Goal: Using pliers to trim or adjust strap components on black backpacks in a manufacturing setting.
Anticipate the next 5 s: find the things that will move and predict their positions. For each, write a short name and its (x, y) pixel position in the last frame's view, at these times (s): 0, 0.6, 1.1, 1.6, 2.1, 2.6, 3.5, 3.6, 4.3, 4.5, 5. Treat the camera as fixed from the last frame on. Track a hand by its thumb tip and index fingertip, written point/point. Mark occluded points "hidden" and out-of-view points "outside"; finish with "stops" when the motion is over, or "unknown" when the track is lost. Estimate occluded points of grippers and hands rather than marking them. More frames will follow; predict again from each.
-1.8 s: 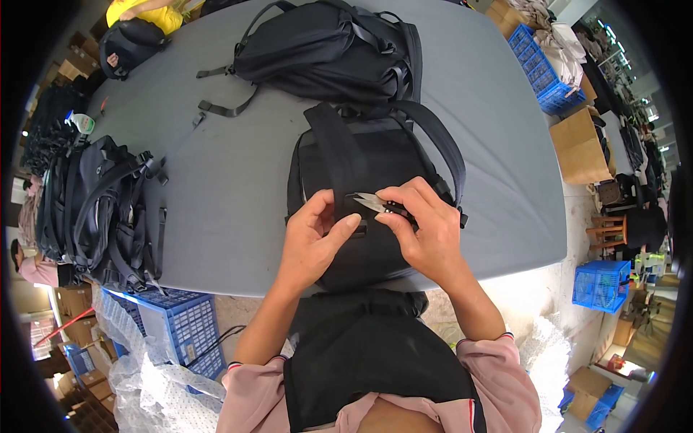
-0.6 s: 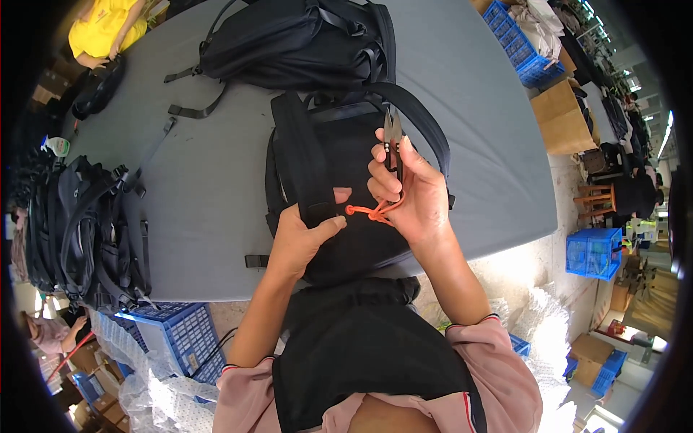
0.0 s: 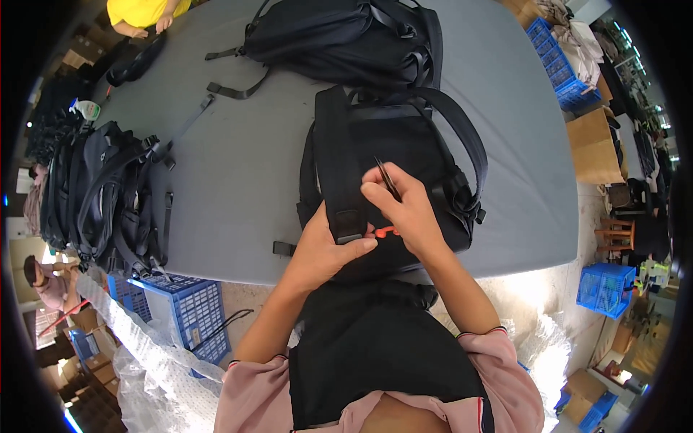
thread snips with orange cord: (389, 182) (355, 174) (409, 185) (398, 192) (409, 199) (364, 210) (345, 204) (346, 208) (368, 188) (370, 218) (367, 225)
black backpack: (381, 184) (383, 176) (385, 170) (383, 175) (381, 184) (373, 183) (362, 180) stops
left hand: (377, 245)/(363, 204) (360, 233)/(351, 216) (358, 193)/(363, 183) (361, 202)/(364, 190) (365, 140)/(363, 123) (279, 216)/(282, 193) (310, 235)/(308, 189) (311, 234)/(309, 189) (323, 223)/(313, 216) (323, 223)/(313, 217) (322, 238)/(331, 232)
right hand: (359, 190)/(364, 187) (346, 178)/(348, 150) (400, 185)/(399, 175) (398, 198)/(398, 182) (390, 195)/(392, 180) (359, 212)/(352, 195) (330, 217)/(336, 212) (330, 219)/(336, 212) (350, 198)/(346, 193) (363, 226)/(367, 205) (365, 231)/(366, 217)

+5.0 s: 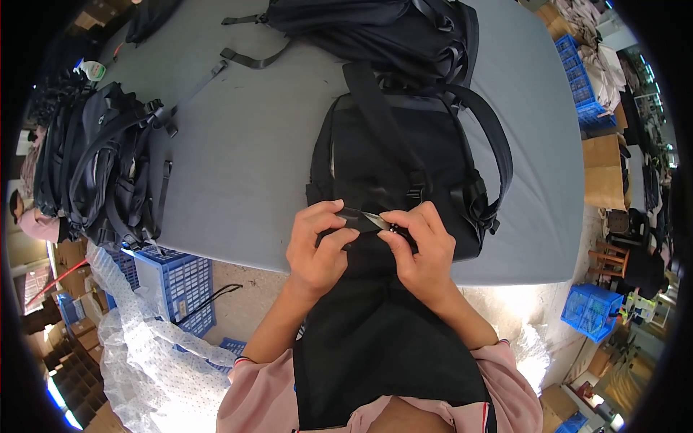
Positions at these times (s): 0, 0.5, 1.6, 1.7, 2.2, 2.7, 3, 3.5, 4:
thread snips with orange cord: (389, 225) (385, 234) (374, 199) (391, 191) (411, 284) (470, 274) (467, 300) (463, 293) (444, 286)
black backpack: (393, 176) (393, 175) (393, 179) (390, 178) (395, 187) (437, 194) (459, 200) (464, 203) (437, 199)
left hand: (337, 232)/(349, 228) (334, 240)/(345, 236) (330, 163)/(342, 150) (307, 145)/(316, 125) (336, 250)/(337, 232) (435, 264)/(425, 250) (461, 266)/(454, 257) (478, 254)/(465, 256) (456, 255)/(442, 257)
right hand: (385, 231)/(389, 216) (380, 238)/(386, 223) (374, 205)/(380, 191) (386, 199)/(393, 184) (410, 284)/(402, 267) (465, 261)/(466, 256) (458, 293)/(474, 283) (446, 282)/(471, 271) (432, 280)/(448, 267)

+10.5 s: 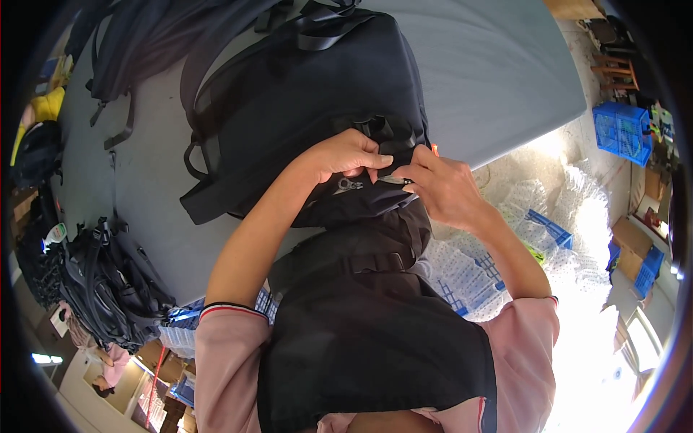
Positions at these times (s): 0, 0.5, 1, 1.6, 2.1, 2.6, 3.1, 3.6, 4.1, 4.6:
thread snips with orange cord: (404, 181) (410, 181) (404, 182) (398, 177) (374, 163) (347, 248) (352, 280) (345, 275) (355, 279) (352, 283)
black backpack: (311, 117) (307, 120) (305, 123) (308, 131) (312, 138) (296, 206) (292, 233) (292, 237) (292, 229) (292, 235)
left hand: (393, 160)/(376, 172) (393, 160)/(380, 172) (393, 161)/(381, 173) (378, 213)/(377, 225) (375, 200)/(377, 189) (353, 264)/(358, 245) (345, 289)/(353, 275) (342, 297)/(338, 275) (339, 286)/(340, 265) (338, 290)/(344, 274)
right hand: (409, 188)/(402, 177) (415, 188)/(408, 175) (409, 187)/(399, 174) (412, 170)/(381, 171) (382, 189)/(386, 187) (361, 253)/(341, 249) (357, 272)/(344, 286) (351, 267)/(337, 283) (362, 271)/(345, 286) (357, 275)/(341, 287)

